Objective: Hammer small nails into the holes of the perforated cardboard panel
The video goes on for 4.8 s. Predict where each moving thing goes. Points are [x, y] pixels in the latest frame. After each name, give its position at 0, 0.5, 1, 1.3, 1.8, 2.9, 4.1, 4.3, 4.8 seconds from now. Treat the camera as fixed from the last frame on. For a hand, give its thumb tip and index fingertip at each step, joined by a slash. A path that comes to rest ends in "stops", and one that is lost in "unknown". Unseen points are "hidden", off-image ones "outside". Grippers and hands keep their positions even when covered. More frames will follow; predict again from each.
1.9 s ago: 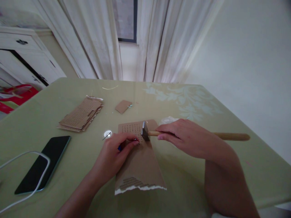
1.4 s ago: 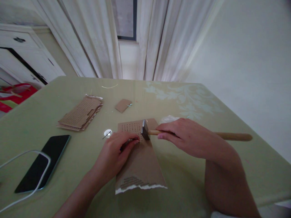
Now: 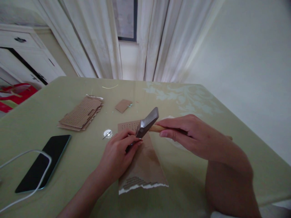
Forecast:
small metal nail: [106, 136] [106, 136] [106, 136] [106, 136] [106, 136] [138, 138] [140, 141] stops
left hand: [139, 140]/[142, 143] [139, 141]/[141, 145] [145, 148]/[141, 137] [145, 148]/[141, 138] [137, 141]/[138, 134] [138, 140]/[139, 139] [140, 143]/[142, 144] [139, 143]/[142, 144] [141, 145]/[142, 147]
right hand: [158, 133]/[149, 130] [156, 137]/[151, 137] [156, 132]/[149, 131] [154, 135]/[152, 136] [158, 136]/[157, 137] [157, 133]/[154, 134] [156, 134]/[153, 135] [159, 127]/[153, 129] [158, 136]/[151, 136]

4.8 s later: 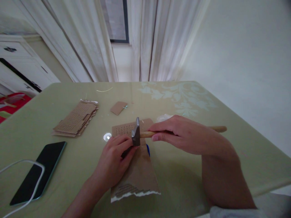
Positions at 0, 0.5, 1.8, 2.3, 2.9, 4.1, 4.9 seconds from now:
wooden-handled hammer: [170, 133] [171, 128] [182, 127] [179, 128] [169, 133] [169, 141] [168, 138]
left hand: [136, 145]/[138, 148] [138, 145]/[139, 146] [135, 144]/[136, 146] [134, 142]/[134, 143] [134, 144]/[135, 146] [139, 147]/[137, 137] [132, 141]/[131, 128]
right hand: [151, 136]/[145, 136] [151, 131]/[145, 132] [156, 127]/[158, 130] [154, 129]/[157, 135] [147, 135]/[148, 139] [150, 140]/[148, 141] [155, 135]/[152, 136]

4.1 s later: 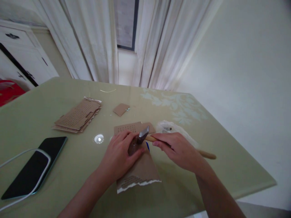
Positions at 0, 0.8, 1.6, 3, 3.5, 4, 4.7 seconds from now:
wooden-handled hammer: [169, 144] [168, 141] [160, 144] [159, 141] stops
perforated cardboard panel with torn edge: [135, 156] [135, 156] [129, 162] [127, 166] [126, 168] [127, 167] [129, 166]
left hand: [141, 148]/[140, 138] [136, 142]/[135, 130] [119, 147]/[114, 137] [118, 152]/[115, 154] [119, 152]/[116, 151] [119, 152]/[116, 149] [119, 152]/[118, 147]
right hand: [154, 141]/[151, 143] [158, 137]/[155, 138] [153, 137]/[148, 130] unknown

